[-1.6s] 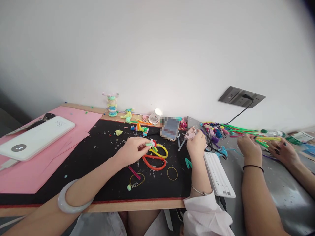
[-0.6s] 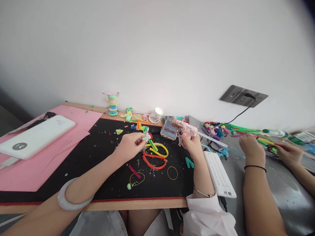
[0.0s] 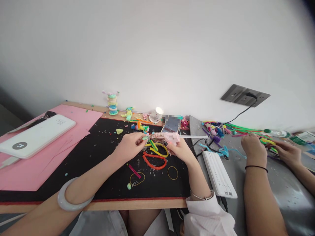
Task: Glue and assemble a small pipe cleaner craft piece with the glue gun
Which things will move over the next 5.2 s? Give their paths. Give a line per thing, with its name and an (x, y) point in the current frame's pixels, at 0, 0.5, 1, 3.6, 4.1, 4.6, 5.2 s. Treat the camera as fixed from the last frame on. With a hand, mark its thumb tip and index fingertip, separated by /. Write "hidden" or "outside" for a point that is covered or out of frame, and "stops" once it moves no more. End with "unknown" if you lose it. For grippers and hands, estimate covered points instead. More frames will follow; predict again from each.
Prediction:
pink hot glue gun: (168, 137) (167, 137) (168, 137) hidden (193, 138) stops
small mint, white and red pipe cleaner craft piece: (147, 138) (146, 137) (147, 136) (151, 140) stops
left hand: (145, 140)/(146, 138) (146, 140)/(147, 137) (145, 138)/(149, 134) (148, 142)/(153, 140) (149, 146)/(155, 143) (149, 146)/(154, 145) (150, 143)/(151, 140)
right hand: (165, 143)/(164, 143) (165, 144)/(162, 140) (165, 142)/(162, 137) unknown

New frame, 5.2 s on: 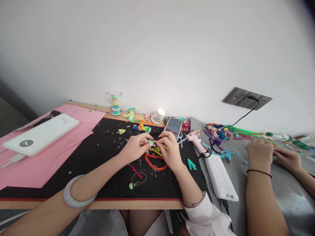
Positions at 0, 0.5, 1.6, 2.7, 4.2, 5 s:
left hand: (153, 144)/(153, 141) (153, 141)/(152, 140) (151, 140)/(150, 137) (149, 140)/(148, 135) (151, 137)/(145, 139) (154, 143)/(149, 144)

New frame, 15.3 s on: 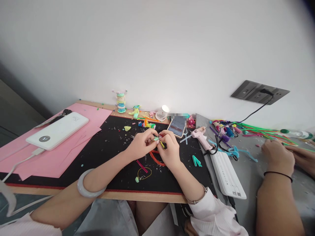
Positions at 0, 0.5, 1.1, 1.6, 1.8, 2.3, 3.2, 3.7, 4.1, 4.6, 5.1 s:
small mint, white and red pipe cleaner craft piece: (157, 138) (156, 138) (157, 138) (157, 134) (156, 131) (157, 138) (156, 138) (158, 137) (157, 137) (158, 134) (152, 129)
left hand: (158, 142)/(158, 138) (158, 142)/(158, 137) (158, 142)/(158, 137) (156, 137)/(156, 133) (154, 134)/(153, 128) (157, 139)/(158, 135) (158, 139)/(157, 135) (158, 136)/(156, 135) (158, 136)/(154, 135) (157, 137)/(155, 130) (154, 133)/(150, 125)
right hand: (162, 142)/(161, 144) (162, 142)/(161, 143) (162, 142)/(159, 140) (160, 140)/(163, 129) (163, 137)/(165, 128) (162, 136)/(160, 135) (161, 137)/(159, 134) (164, 136)/(160, 132) (163, 135)/(159, 132) (166, 133)/(161, 131) (178, 130)/(175, 134)

